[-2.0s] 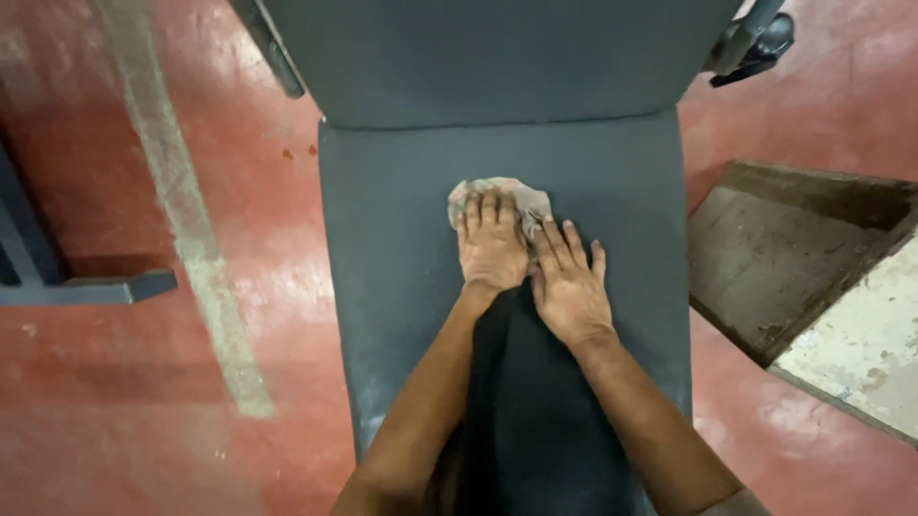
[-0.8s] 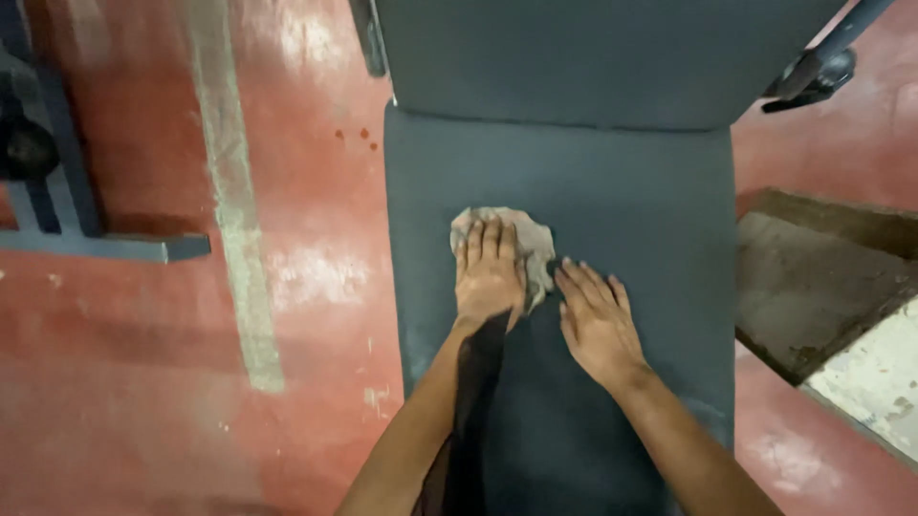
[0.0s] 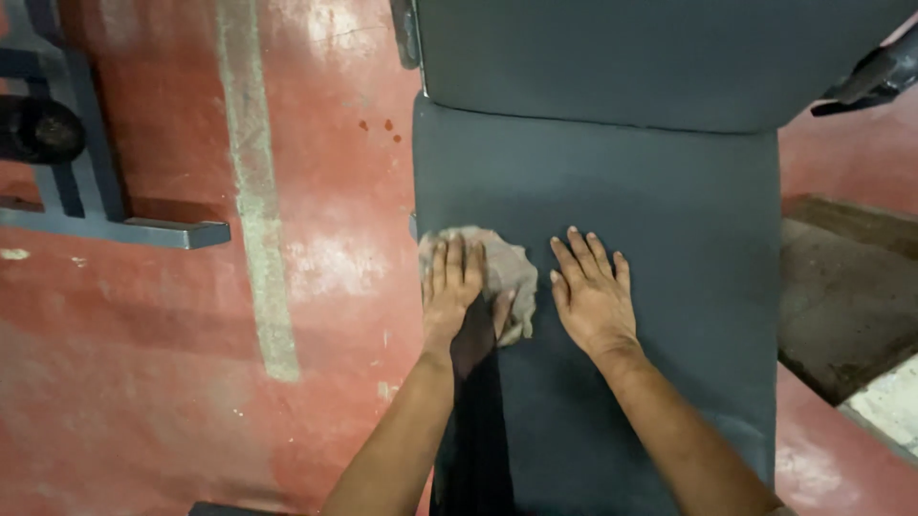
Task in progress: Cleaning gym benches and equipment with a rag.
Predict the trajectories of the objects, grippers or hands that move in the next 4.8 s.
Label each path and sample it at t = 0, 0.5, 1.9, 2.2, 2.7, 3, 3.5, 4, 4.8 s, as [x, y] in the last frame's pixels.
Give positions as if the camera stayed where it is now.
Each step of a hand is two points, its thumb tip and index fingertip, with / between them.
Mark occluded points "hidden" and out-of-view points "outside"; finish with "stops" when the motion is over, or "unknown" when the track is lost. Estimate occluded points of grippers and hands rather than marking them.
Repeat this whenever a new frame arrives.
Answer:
grey-beige cleaning rag: [480, 277] [488, 259] [482, 180] [494, 192] [487, 209] [497, 194] [531, 186] [524, 177] [585, 173]
left hand: [508, 293]/[475, 238] [513, 282]/[494, 228] [510, 192]/[490, 151] [514, 203]/[497, 162] [513, 220]/[492, 180] [521, 219]/[500, 180] [559, 216]/[546, 174] [486, 206]/[479, 174] [517, 215]/[491, 176]
right hand: [556, 276]/[558, 241] [538, 257]/[545, 221] [524, 232]/[533, 194] [529, 241]/[537, 205] [528, 259]/[539, 224] [537, 250]/[547, 201] [567, 205]/[582, 174] [492, 203]/[495, 164] [552, 175]/[562, 148]

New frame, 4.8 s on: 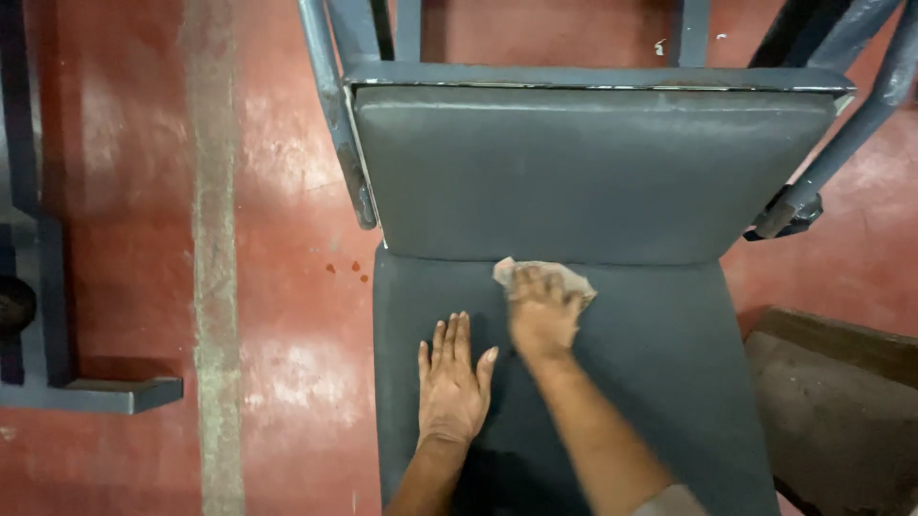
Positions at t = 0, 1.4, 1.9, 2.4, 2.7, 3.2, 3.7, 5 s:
grey-beige cleaning rag: [545, 287] [566, 304] [618, 270] [601, 261] [668, 274] [668, 257] [617, 280] [583, 169]
left hand: [490, 352]/[460, 317] [535, 348]/[504, 305] [601, 351]/[562, 312] [593, 348]/[565, 312] [597, 345]/[566, 311] [603, 345]/[569, 311] [597, 346]/[562, 313] [434, 259]/[401, 167]
right hand: [516, 294]/[520, 267] [544, 337]/[536, 305] [597, 284]/[603, 258] [577, 276]/[581, 256] [645, 286]/[649, 262] [643, 264]/[651, 239] [598, 293]/[593, 276] [531, 175]/[565, 122]

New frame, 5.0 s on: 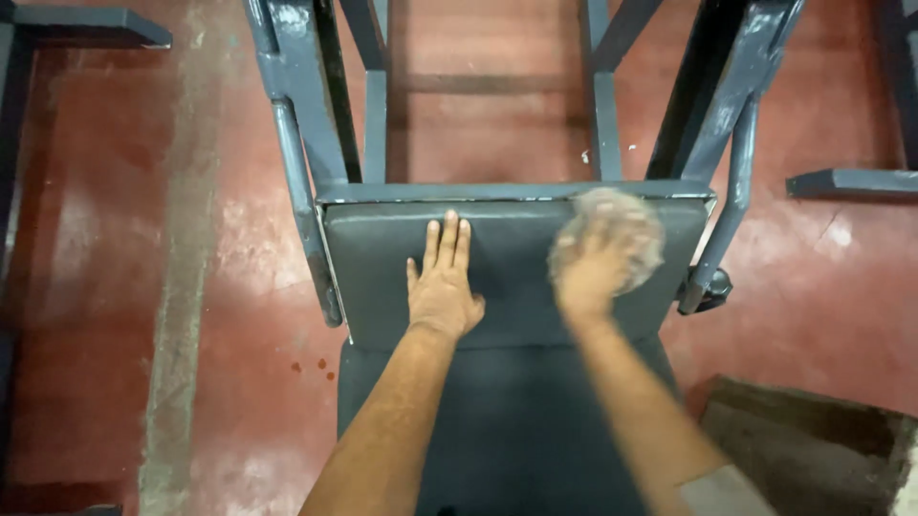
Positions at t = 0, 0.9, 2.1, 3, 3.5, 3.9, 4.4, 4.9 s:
grey-beige cleaning rag: [607, 242] [503, 243] [406, 232] [442, 306] [476, 268] [476, 285] [476, 296] [578, 214]
left hand: [475, 301]/[460, 219] [475, 270]/[452, 217] [441, 287]/[404, 226] [456, 363]/[435, 314] [477, 322]/[475, 272] [483, 337]/[480, 292] [470, 302]/[456, 244] [479, 309]/[445, 246]
right hand: [562, 241]/[596, 203] [464, 270]/[461, 227] [492, 281]/[500, 224] [446, 349]/[424, 310] [482, 305]/[479, 264] [492, 327]/[485, 282] [460, 330]/[463, 287] [564, 239]/[590, 206]

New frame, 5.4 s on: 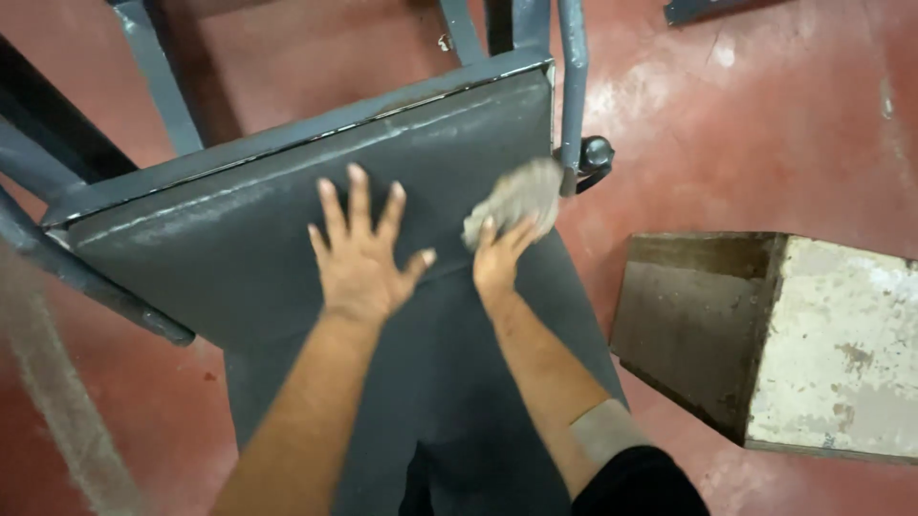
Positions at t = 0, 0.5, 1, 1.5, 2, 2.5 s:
grey-beige cleaning rag: [514, 206] [478, 342] [493, 399] [534, 460] [554, 464] [603, 462]
left hand: [434, 259]/[398, 187] [495, 407]/[473, 360] [538, 474]/[506, 425] outside/[544, 514] outside outside
right hand: [487, 221]/[533, 216] [500, 353]/[484, 334] [502, 453]/[496, 406] [544, 514]/[537, 460] [568, 515]/[556, 472] outside/[599, 474]

